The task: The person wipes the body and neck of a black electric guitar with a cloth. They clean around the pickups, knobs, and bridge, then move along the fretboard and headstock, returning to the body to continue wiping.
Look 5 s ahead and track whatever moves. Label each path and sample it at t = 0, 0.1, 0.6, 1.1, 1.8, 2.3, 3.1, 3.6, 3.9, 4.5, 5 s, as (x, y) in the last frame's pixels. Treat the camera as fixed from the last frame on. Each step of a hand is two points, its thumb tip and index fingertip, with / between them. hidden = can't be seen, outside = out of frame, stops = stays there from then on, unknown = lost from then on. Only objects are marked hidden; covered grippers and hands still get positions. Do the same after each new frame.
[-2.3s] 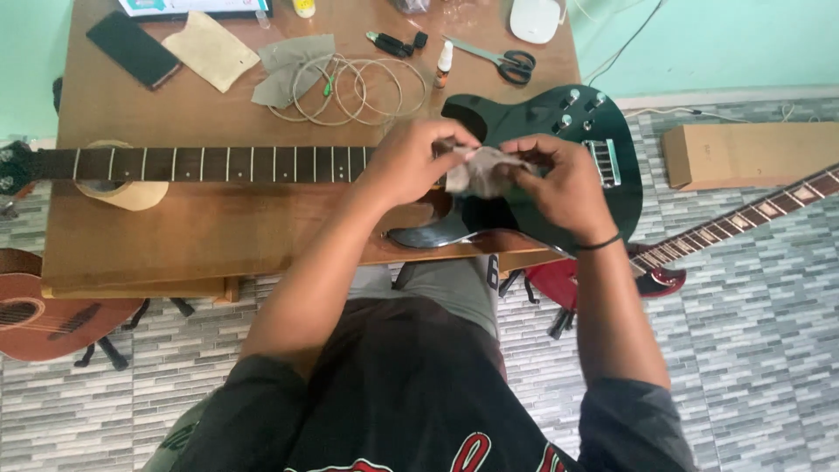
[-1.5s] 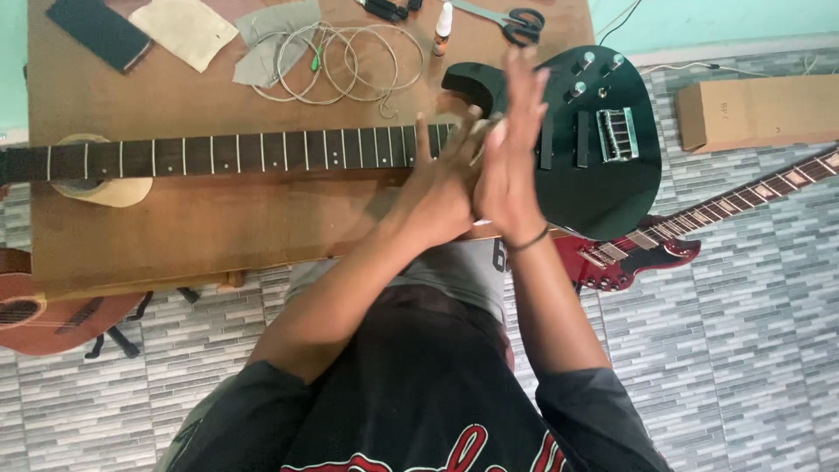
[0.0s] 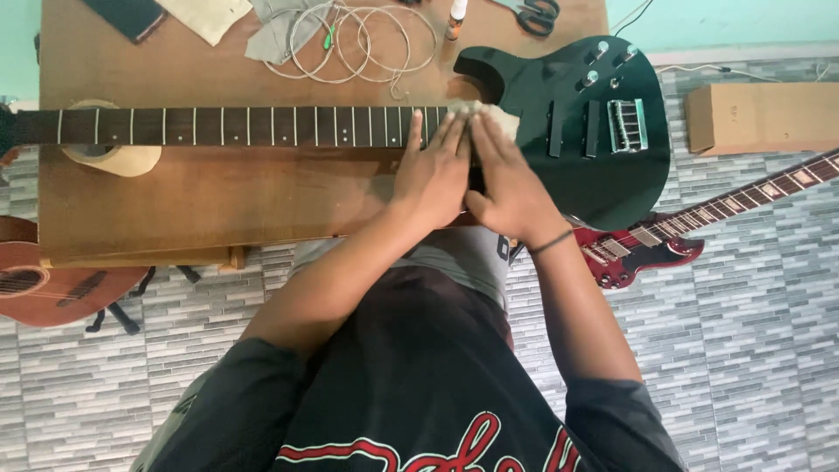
grey-beige wiping cloth: (488, 122) (488, 119) (497, 126) (494, 120) (487, 126) (452, 119) (449, 142) (444, 131) (435, 139) (431, 120) (432, 125)
left hand: (457, 181)/(468, 126) (452, 179)/(464, 119) (394, 152)/(376, 111) (388, 157)/(374, 117) (396, 156)/(371, 109) (400, 146)/(368, 110) (394, 155)/(379, 101) (353, 152)/(336, 92) (349, 151)/(336, 100) (348, 149)/(332, 106) (427, 159)/(416, 115)
right hand: (467, 196)/(471, 117) (462, 193)/(465, 113) (417, 153)/(449, 93) (414, 145)/(448, 93) (400, 172)/(448, 103) (409, 146)/(443, 70) (368, 194)/(416, 126) (371, 186)/(411, 117) (363, 187)/(398, 125) (354, 146)/(396, 91) (430, 155)/(431, 114)

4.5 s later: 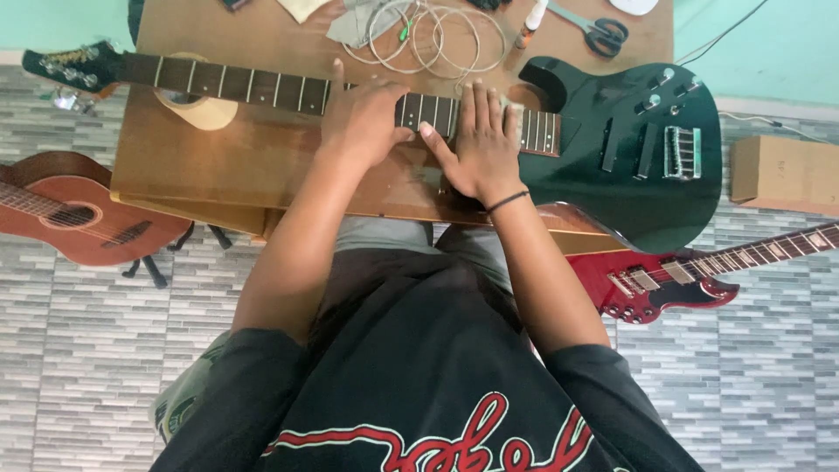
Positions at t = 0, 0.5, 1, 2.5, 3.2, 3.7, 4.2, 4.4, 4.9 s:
grey-beige wiping cloth: (498, 115) (498, 120) (504, 123) (458, 126) (443, 110) (473, 113) (427, 118) (427, 116) (419, 116)
left hand: (411, 134)/(404, 91) (489, 152)/(485, 109) (496, 164)/(490, 101) (364, 129)/(350, 79) (438, 128)/(439, 93) (472, 126)/(473, 87) (443, 168)/(430, 82) (440, 157)/(427, 80) (441, 166)/(420, 78)
right hand: (423, 129)/(467, 85) (491, 149)/(498, 111) (497, 146)/(516, 107) (372, 189)/(421, 100) (423, 170)/(446, 91) (433, 197)/(474, 118) (450, 150)/(459, 92) (445, 145)/(456, 104) (455, 139)/(456, 99)

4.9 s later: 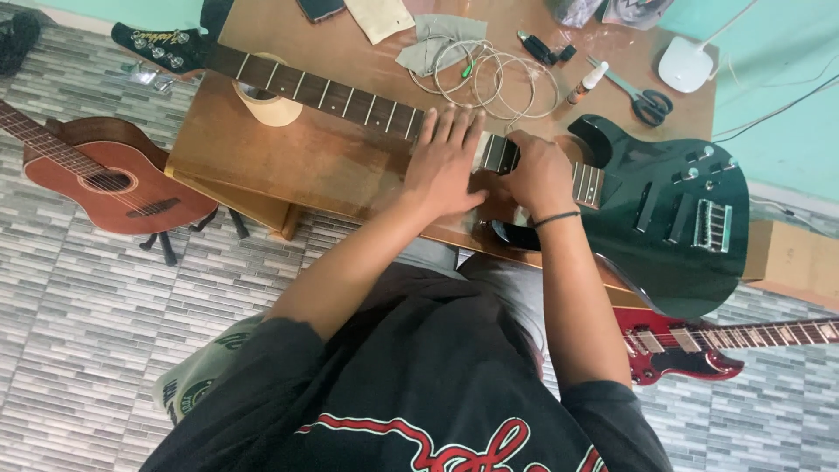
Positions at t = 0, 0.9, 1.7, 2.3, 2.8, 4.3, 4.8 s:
grey-beige wiping cloth: (472, 148) (438, 132) (383, 114) (359, 98) (356, 101) (272, 75) (244, 64)
left hand: (483, 197)/(481, 114) (480, 167)/(456, 103) (457, 159)/(438, 104) (431, 161)/(413, 101) (423, 144)/(405, 91) (329, 118)/(304, 57) (307, 91)/(282, 42)
right hand: (499, 175)/(507, 139) (494, 173)/(502, 138) (475, 163)/(473, 124) (447, 154)/(447, 116) (449, 157)/(449, 117) (388, 138)/(401, 93) (389, 139)/(395, 89)

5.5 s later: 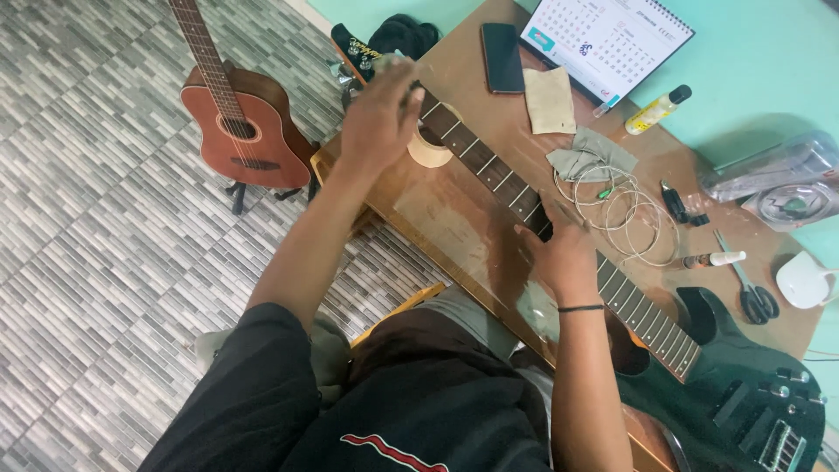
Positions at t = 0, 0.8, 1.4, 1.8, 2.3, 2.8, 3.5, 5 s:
grey-beige wiping cloth: (391, 73) (391, 83) (392, 77) (377, 65) (337, 27) (344, 57) (352, 65) (407, 76)
left hand: (416, 85)/(424, 65) (437, 135)/(403, 66) (450, 123)/(409, 62) (441, 89)/(381, 50) (382, 64)/(344, 20) (381, 101)/(358, 60) (390, 111)/(345, 47) (450, 115)/(404, 35)

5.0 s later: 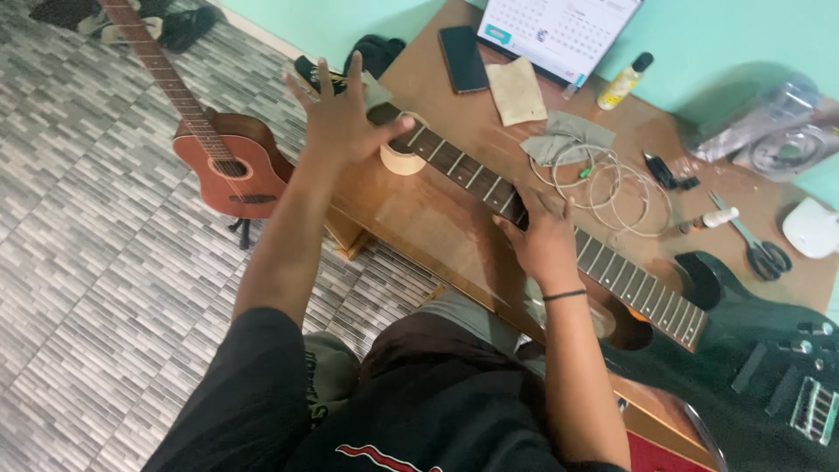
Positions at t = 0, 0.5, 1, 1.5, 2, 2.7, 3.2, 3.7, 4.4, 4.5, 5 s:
grey-beige wiping cloth: (367, 92) (362, 114) (532, 200) (625, 310) (600, 295) (603, 283) (595, 254) (616, 264) (705, 332) (712, 337) (741, 298)
left hand: (413, 122)/(359, 55) (352, 93)/(353, 70) (522, 187)/(500, 142) (638, 311)/(631, 296) (601, 285)/(608, 245) (591, 251)/(616, 219) (583, 283)/(621, 225) (656, 436)/(697, 411) outside outside (619, 316)/(643, 259)
right hand: (499, 220)/(518, 181) (505, 238)/(525, 195) (526, 254)/(551, 215) (617, 309)/(612, 309) (618, 305)/(631, 308) (629, 290)/(639, 286) (571, 293)/(609, 239) (577, 274)/(637, 246) (660, 324)/(729, 336) (674, 331)/(737, 345) (689, 278)/(730, 278)

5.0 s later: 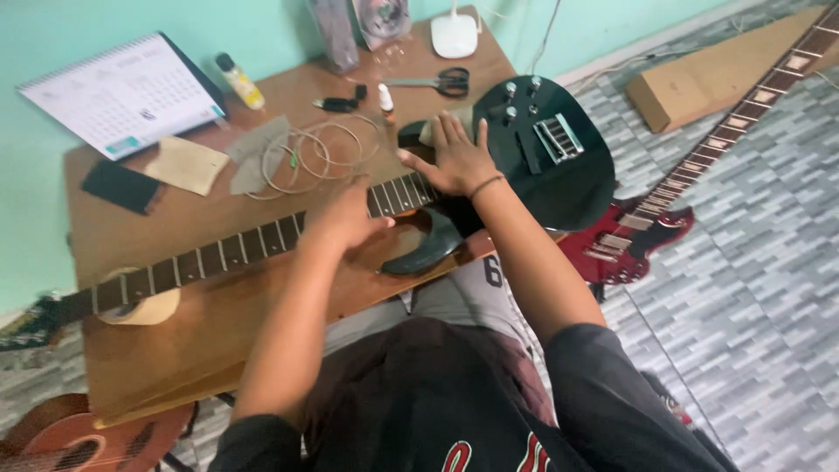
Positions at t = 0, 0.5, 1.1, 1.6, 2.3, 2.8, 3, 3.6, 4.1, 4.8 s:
grey-beige wiping cloth: (443, 128) (513, 182) (520, 159) (554, 177) (544, 150) (483, 204) (440, 208) (481, 187) (530, 194) (611, 168)
left hand: (394, 227)/(368, 177) (391, 209)/(369, 167) (390, 218)/(369, 175) (388, 218)/(369, 176) (387, 215)/(371, 176) (389, 215)/(371, 172) (390, 216)/(375, 177) (392, 216)/(375, 175) (390, 221)/(373, 179) (451, 185)/(424, 160)
right hand: (399, 157)/(434, 121) (461, 225)/(505, 184) (460, 206)/(498, 159) (507, 191)/(537, 166) (492, 182)/(517, 153) (444, 252)/(461, 202) (400, 276)/(413, 221) (448, 237)/(466, 191) (469, 234)/(503, 192) (555, 196)/(589, 160)

